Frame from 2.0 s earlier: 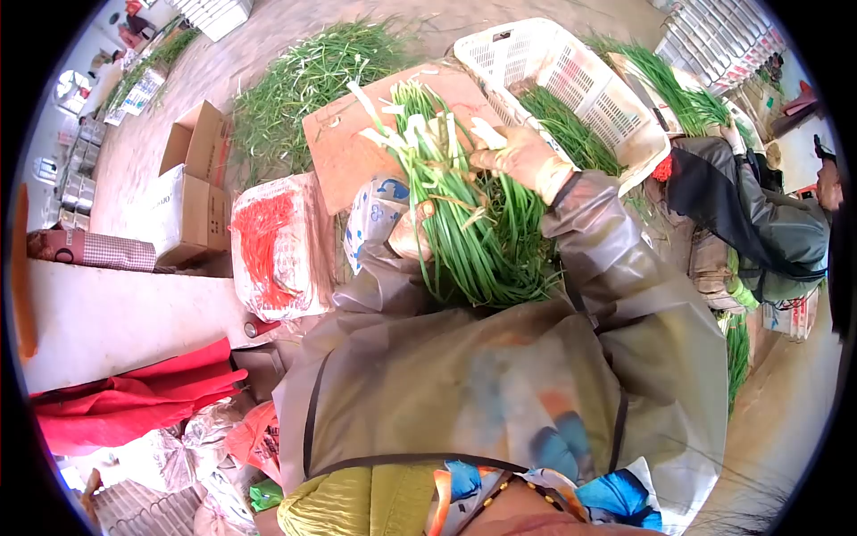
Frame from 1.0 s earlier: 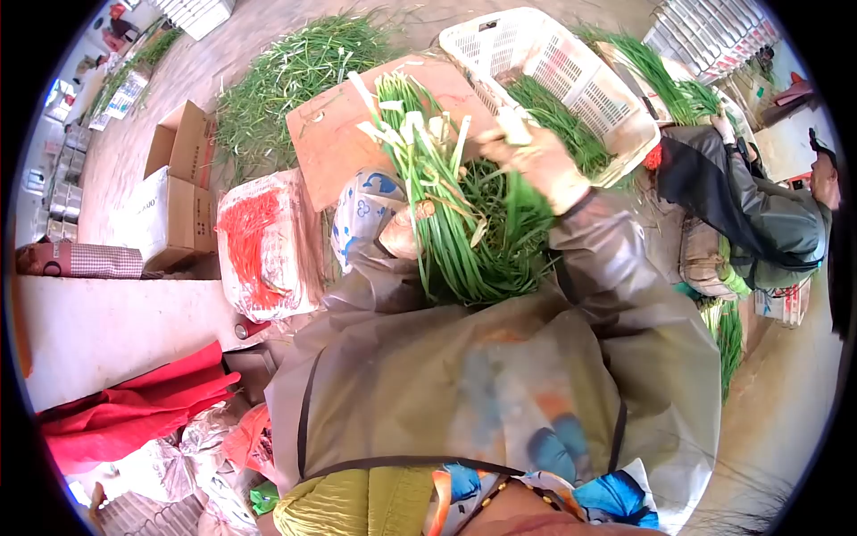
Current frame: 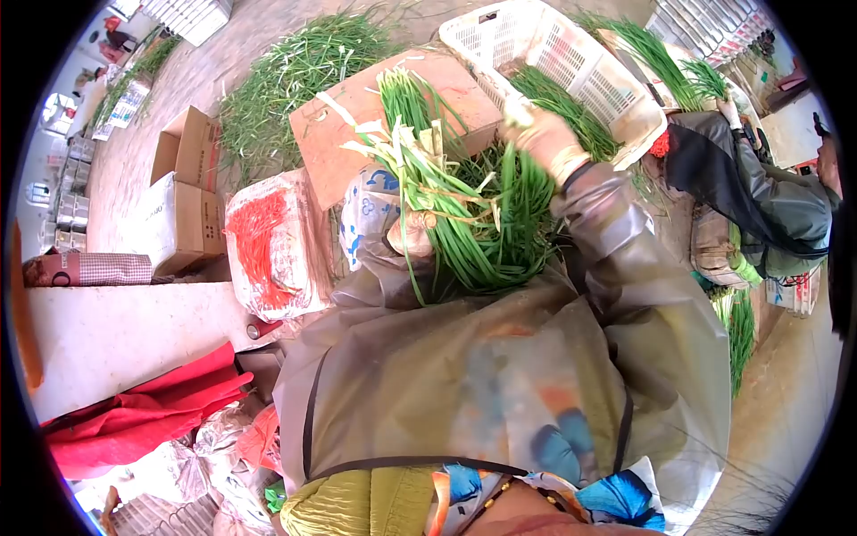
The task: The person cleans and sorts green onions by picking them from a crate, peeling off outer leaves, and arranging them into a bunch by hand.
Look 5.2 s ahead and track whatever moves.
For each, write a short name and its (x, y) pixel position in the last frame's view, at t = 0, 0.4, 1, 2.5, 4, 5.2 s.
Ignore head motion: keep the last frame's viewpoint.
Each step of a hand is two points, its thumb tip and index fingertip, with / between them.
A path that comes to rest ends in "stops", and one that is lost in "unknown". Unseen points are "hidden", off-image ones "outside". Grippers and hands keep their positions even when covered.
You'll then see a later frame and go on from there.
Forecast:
bunch of green onions: (435, 204) (452, 192) (442, 208) (454, 187) (464, 181) (454, 180)
bunch of green onions: (525, 181) (542, 182) (612, 161) (506, 208) (514, 198) (517, 204)
left hand: (430, 223)/(455, 189) (443, 199)/(468, 169) (443, 220)/(474, 197) (464, 197)/(463, 180) (488, 201)/(484, 172) (474, 191)/(477, 168)
right hand: (509, 129)/(512, 118) (507, 135)/(507, 123) (599, 93)/(594, 100) (482, 173)/(487, 164) (480, 148)/(483, 131) (491, 162)/(495, 151)

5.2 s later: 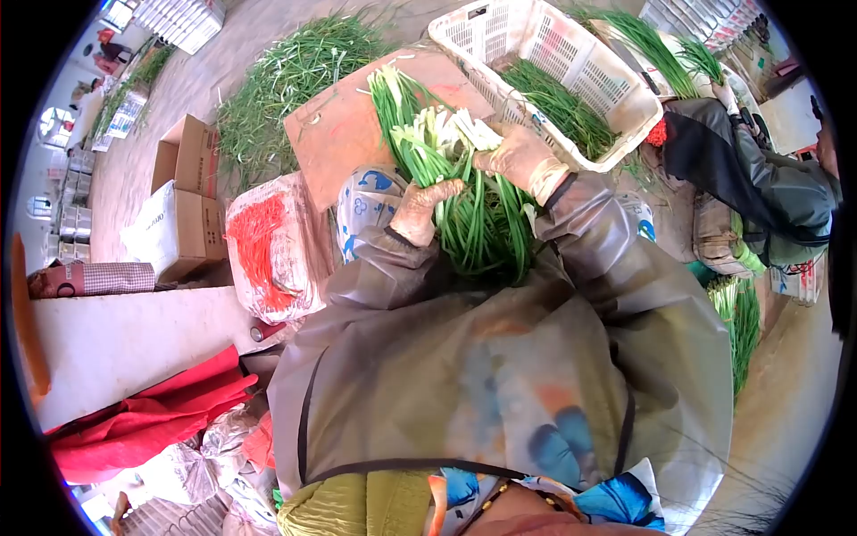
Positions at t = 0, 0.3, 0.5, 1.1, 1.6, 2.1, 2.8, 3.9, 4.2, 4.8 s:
bunch of green onions: (439, 177) (434, 184) (402, 197) (421, 140) (456, 166) (464, 164) (459, 152) (425, 148) (396, 153) (434, 166)
bunch of green onions: (506, 198) (535, 189) (556, 174) (572, 146) (560, 182) (513, 207) (502, 191) (475, 203) (619, 133) (526, 177)
left hand: (460, 187)/(462, 164) (437, 185)/(444, 177) (394, 183)/(407, 178) (404, 102)/(418, 101) (478, 177)/(477, 151) (489, 178)/(485, 156) (490, 177)/(481, 153) (439, 157)/(439, 147) (395, 141)/(418, 142) (424, 161)/(461, 156)
right hand: (477, 157)/(482, 146) (513, 150)/(522, 133) (544, 125)/(545, 121) (553, 91)/(537, 82) (543, 146)/(536, 138) (493, 173)/(499, 148) (467, 154)/(471, 153) (450, 168)/(452, 154) (628, 76)/(617, 70) (477, 134)/(478, 129)

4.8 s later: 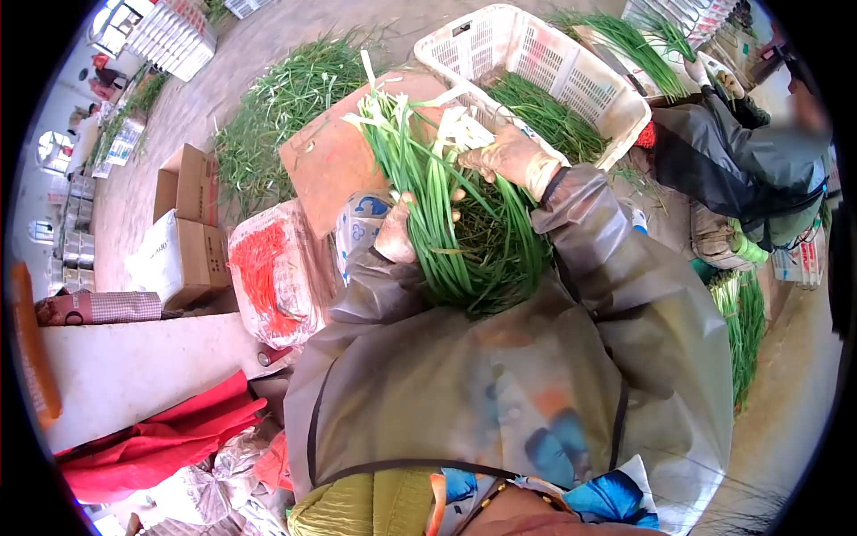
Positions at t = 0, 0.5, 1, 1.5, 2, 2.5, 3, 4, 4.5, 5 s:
bunch of green onions: (422, 194) (421, 208) (418, 205) (426, 198) (381, 214) (415, 209) (427, 203) (430, 208) stops
bunch of green onions: (512, 198) (537, 207) (533, 201) (494, 224) (520, 216) (532, 180) (489, 196) (507, 209) (515, 210) (488, 217)
left hand: (411, 191)/(447, 182) (432, 218)/(442, 208) (421, 214)/(433, 213) (434, 192)/(430, 176) (366, 192)/(375, 187) (430, 210)/(423, 193) (433, 202)/(446, 186) (444, 211)/(446, 196) (436, 200)/(444, 189) (439, 200)/(442, 193)
right hand: (460, 160)/(462, 154) (533, 161)/(527, 161) (506, 150)/(503, 138) (448, 185)/(456, 171) (478, 183)/(482, 181) (518, 131)/(512, 129) (455, 147)/(456, 134) (478, 173)/(475, 167) (485, 163)/(487, 154) (453, 182)/(454, 174)

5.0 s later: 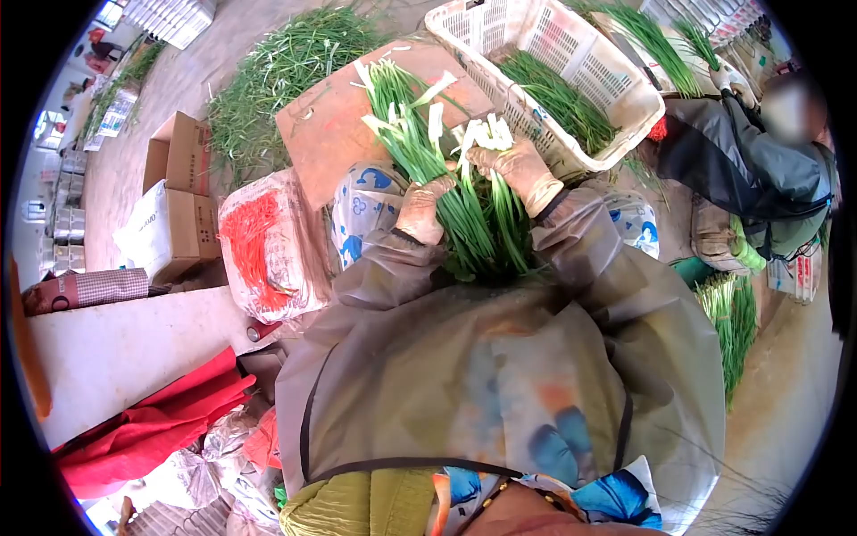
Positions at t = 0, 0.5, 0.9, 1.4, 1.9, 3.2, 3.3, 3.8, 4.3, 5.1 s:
bunch of green onions: (442, 188) (430, 186) (438, 187) (448, 185) (451, 186) (443, 176) (429, 185) (443, 171) (436, 160) (416, 181)
bunch of green onions: (503, 198) (513, 189) (552, 181) (507, 199) (505, 198) (517, 195) (537, 181) (626, 129) (489, 202) (566, 170)
left hand: (451, 176)/(454, 168) (444, 177)/(439, 168) (436, 172)/(440, 150) (463, 179)/(476, 174) (467, 192)/(478, 178) (446, 164)/(453, 160) (416, 161)/(424, 158) (441, 160)/(452, 139) (467, 186)/(474, 166) (426, 172)/(426, 161)
right hand: (469, 158)/(469, 149) (492, 153)/(497, 125) (535, 136)/(529, 121) (471, 151)/(469, 144) (470, 154)/(467, 150) (494, 152)/(491, 143) (525, 130)/(521, 125) (633, 72)/(625, 60) (461, 161)/(467, 137) (554, 130)/(541, 115)

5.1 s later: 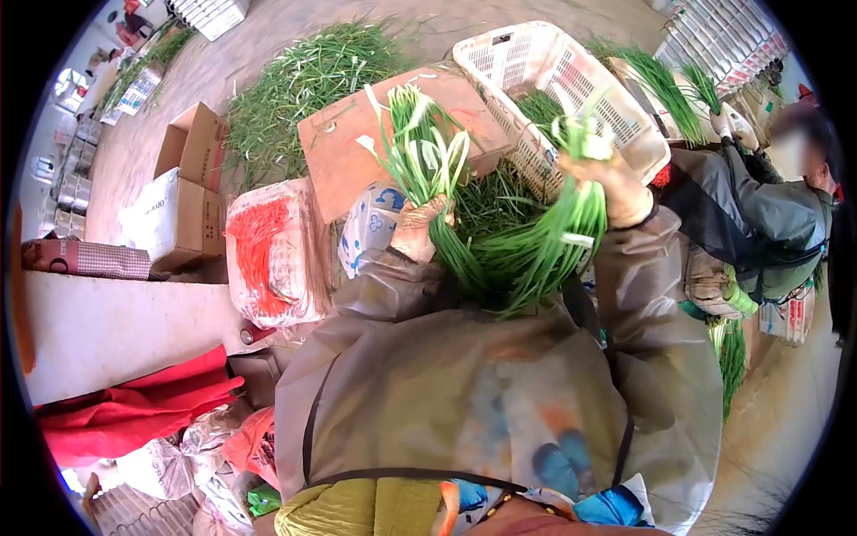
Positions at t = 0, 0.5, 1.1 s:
bunch of green onions: (435, 208) (458, 196) (466, 197)
bunch of green onions: (576, 212) (515, 215) (510, 221)
left hand: (446, 200)/(447, 190) (481, 203)/(473, 182) (494, 213)/(486, 188)
right hand: (570, 174)/(559, 160) (497, 170)/(498, 158) (485, 180)/(488, 173)

